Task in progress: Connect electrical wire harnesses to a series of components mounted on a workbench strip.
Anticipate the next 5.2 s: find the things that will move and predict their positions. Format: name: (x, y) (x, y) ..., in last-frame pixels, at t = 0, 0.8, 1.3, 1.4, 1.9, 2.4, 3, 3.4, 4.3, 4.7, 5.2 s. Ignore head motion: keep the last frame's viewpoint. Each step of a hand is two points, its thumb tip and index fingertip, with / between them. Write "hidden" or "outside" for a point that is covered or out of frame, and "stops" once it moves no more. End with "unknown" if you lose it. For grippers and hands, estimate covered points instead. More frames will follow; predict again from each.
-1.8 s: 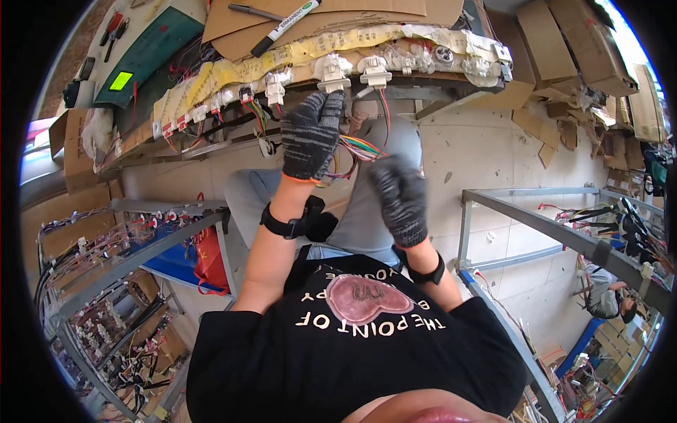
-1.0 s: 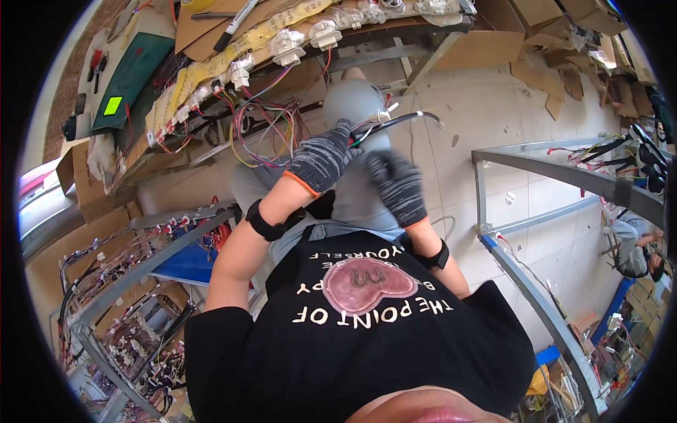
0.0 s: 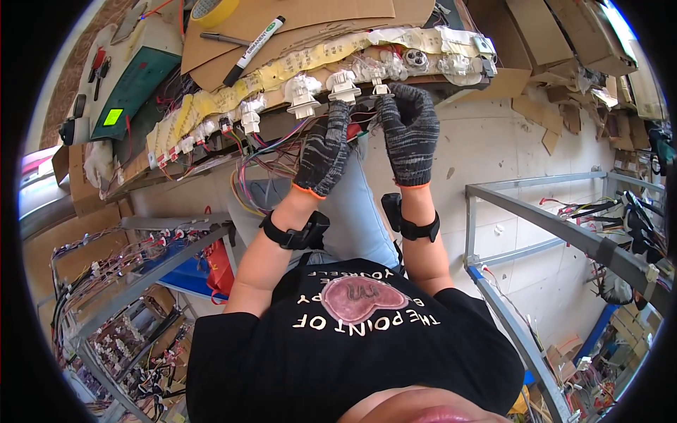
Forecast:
multicolored wire harness with white connectors: (291, 153) (354, 132) (346, 205) (351, 218) (371, 217) (309, 195) (333, 197) (342, 188) (335, 178) (335, 171) (336, 171)
left hand: (350, 137)/(340, 102) (359, 120)/(375, 130) (455, 190)/(445, 180) (445, 191)/(458, 187) (473, 191)/(463, 189) (436, 213)/(448, 210) (417, 186)/(434, 167) (420, 181)/(437, 171) (420, 165)/(438, 154) (407, 183)/(422, 183) (408, 176)/(413, 180)
right hand: (385, 99)/(392, 90) (400, 160)/(392, 154) (348, 206)/(343, 176) (375, 219)/(367, 197) (320, 280)/(313, 275) (461, 135)/(442, 125) (496, 103)/(490, 95) (490, 90)/(478, 92) (464, 101)/(453, 99) (465, 89)/(456, 86) (466, 84)/(459, 82)

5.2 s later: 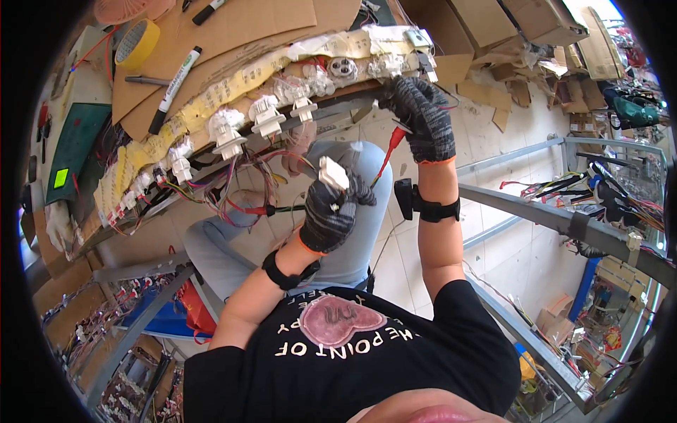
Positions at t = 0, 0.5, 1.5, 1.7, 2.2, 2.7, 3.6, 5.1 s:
multicolored wire harness with white connectors: (275, 203) (280, 205) (278, 198) (276, 201) (267, 202) (255, 211) (257, 211) (264, 215)
left hand: (351, 192)/(357, 197) (360, 179)/(374, 181) (354, 178)/(358, 164) (369, 179)/(375, 164) (308, 152)/(314, 124) (304, 136)/(299, 109) (325, 167)/(326, 143) (363, 177)/(371, 174)
right hand: (400, 82)/(392, 81) (393, 97)/(369, 87) (383, 83)/(380, 85) (384, 82)/(380, 86) (391, 81)/(385, 81) (418, 101)/(419, 96) (343, 116)/(337, 112) (365, 81)/(365, 52)

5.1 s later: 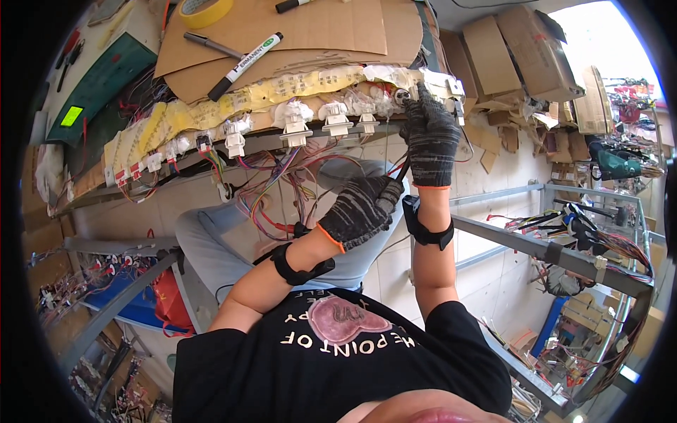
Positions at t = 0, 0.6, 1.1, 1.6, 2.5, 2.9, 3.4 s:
multicolored wire harness with white connectors: (294, 209) (291, 199) (297, 206) (290, 201) (280, 195) (305, 190) (302, 192)
left hand: (393, 191)/(397, 191) (337, 236)/(336, 211) (214, 180)/(214, 171) (207, 162)/(204, 158) (214, 176)/(208, 168) (196, 198)/(197, 203) (166, 182)/(162, 177)
right hand: (411, 113)/(416, 90) (418, 102)/(418, 80) (414, 100)/(422, 74) (407, 110)/(425, 75) (422, 111)/(425, 77) (426, 112)/(426, 77) (432, 115)/(428, 78)

